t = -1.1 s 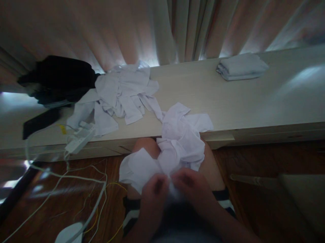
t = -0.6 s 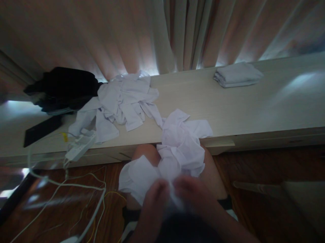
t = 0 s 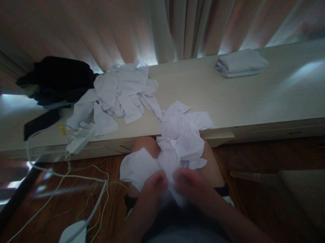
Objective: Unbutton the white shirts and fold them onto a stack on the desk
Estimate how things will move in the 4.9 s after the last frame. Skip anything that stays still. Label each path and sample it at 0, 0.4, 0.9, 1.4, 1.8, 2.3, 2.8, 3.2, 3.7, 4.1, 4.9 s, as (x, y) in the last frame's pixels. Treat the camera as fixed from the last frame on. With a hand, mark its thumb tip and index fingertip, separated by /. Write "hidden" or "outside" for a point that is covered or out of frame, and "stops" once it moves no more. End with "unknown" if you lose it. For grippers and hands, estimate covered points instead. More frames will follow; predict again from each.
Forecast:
white button-up shirt: (174, 150) (174, 147) (170, 108) (177, 75) (175, 94) (176, 98) (176, 90) stops
left hand: (170, 179)/(168, 184) (166, 169)/(163, 176) (179, 27)/(177, 39) (185, 54)/(183, 41) (161, 114)/(164, 104) (155, 111)/(158, 107) (155, 97)/(156, 99) (160, 117)/(160, 116) (165, 111)/(166, 115) (171, 110)/(172, 114) (173, 112)/(172, 116)
right hand: (174, 185)/(177, 186) (175, 194)/(173, 177) (168, 67)/(162, 60) unknown

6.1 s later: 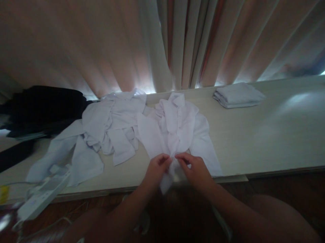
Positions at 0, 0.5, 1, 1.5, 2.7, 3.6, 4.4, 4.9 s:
left hand: (173, 159)/(171, 162) (175, 160)/(175, 161) (177, 159)/(177, 163) (178, 160)/(178, 164) (178, 164)/(179, 165) (179, 167)/(179, 170) (179, 162)/(179, 168) (180, 164)/(179, 167)
right hand: (178, 160)/(172, 159) (176, 162)/(174, 160) (177, 162)/(176, 160) (178, 162)/(177, 159) (178, 162)/(177, 161) (179, 159)/(179, 160) (180, 160)/(179, 160) (179, 160)/(182, 160)

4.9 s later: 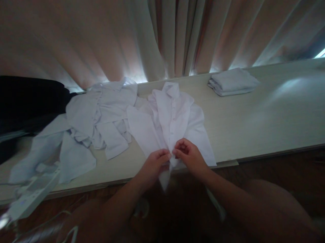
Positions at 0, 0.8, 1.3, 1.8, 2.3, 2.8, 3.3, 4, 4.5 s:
white button-up shirt: (171, 124) (171, 124) (171, 123) (172, 124) (172, 124) (170, 127) (170, 125) (169, 117) (166, 117)
left hand: (173, 154)/(172, 157) (168, 152)/(166, 152) (168, 149)/(166, 150) (171, 151)/(168, 152) (166, 147)/(163, 149) (146, 136)/(144, 136) (174, 157)/(171, 166) (173, 142)/(171, 140) (170, 139)/(172, 141)
right hand: (172, 150)/(175, 150) (172, 151)/(177, 159) (173, 151)/(177, 160) (172, 154)/(178, 162) (177, 151)/(181, 157) (205, 149)/(204, 143) (187, 166)/(185, 160) (176, 143)/(178, 137) (178, 141)/(175, 135)

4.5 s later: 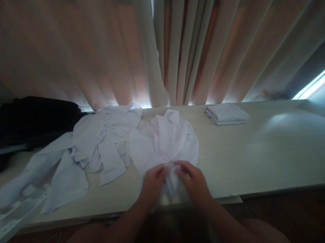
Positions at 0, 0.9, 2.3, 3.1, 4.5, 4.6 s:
white button-up shirt: (167, 145) (166, 147) (162, 155) (161, 161) (160, 157) (160, 156)
left hand: (169, 168)/(171, 170) (173, 175)/(172, 175) (161, 193)/(162, 195) (162, 196)/(162, 194) (165, 195)/(166, 197) (165, 195)/(167, 198)
right hand: (177, 170)/(174, 164) (175, 179)/(171, 174) (164, 198)/(164, 198) (162, 195)/(166, 191) (169, 203)/(173, 201) (169, 201)/(173, 200)

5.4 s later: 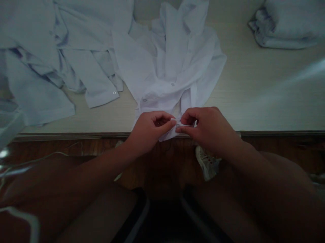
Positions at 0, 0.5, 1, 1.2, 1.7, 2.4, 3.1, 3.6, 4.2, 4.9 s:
right hand: (178, 128)/(184, 126) (178, 128)/(183, 127) (176, 128)/(182, 127) (175, 127)/(182, 127) (177, 126)/(178, 121) (174, 125)/(178, 121) (174, 124)/(178, 122) (176, 123)/(177, 124) (178, 121)/(176, 122) (177, 120)/(171, 121)

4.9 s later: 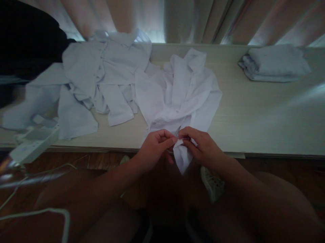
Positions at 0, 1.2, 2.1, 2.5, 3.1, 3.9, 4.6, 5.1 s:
white button-up shirt: (178, 99) (177, 99) (179, 98) (181, 97) (185, 96) stops
left hand: (180, 139)/(176, 143) (177, 136)/(173, 140) (180, 139)/(174, 143) (184, 143)/(181, 149) (190, 136)/(183, 144) (189, 143)/(189, 146) (189, 143)/(190, 144) (184, 140)/(182, 146)
right hand: (183, 141)/(178, 142) (180, 140)/(173, 140) (181, 140)/(176, 144) (181, 144)/(177, 146) (191, 138)/(185, 140) (196, 139)/(191, 143) (197, 139)/(192, 141) (198, 134)/(189, 132)

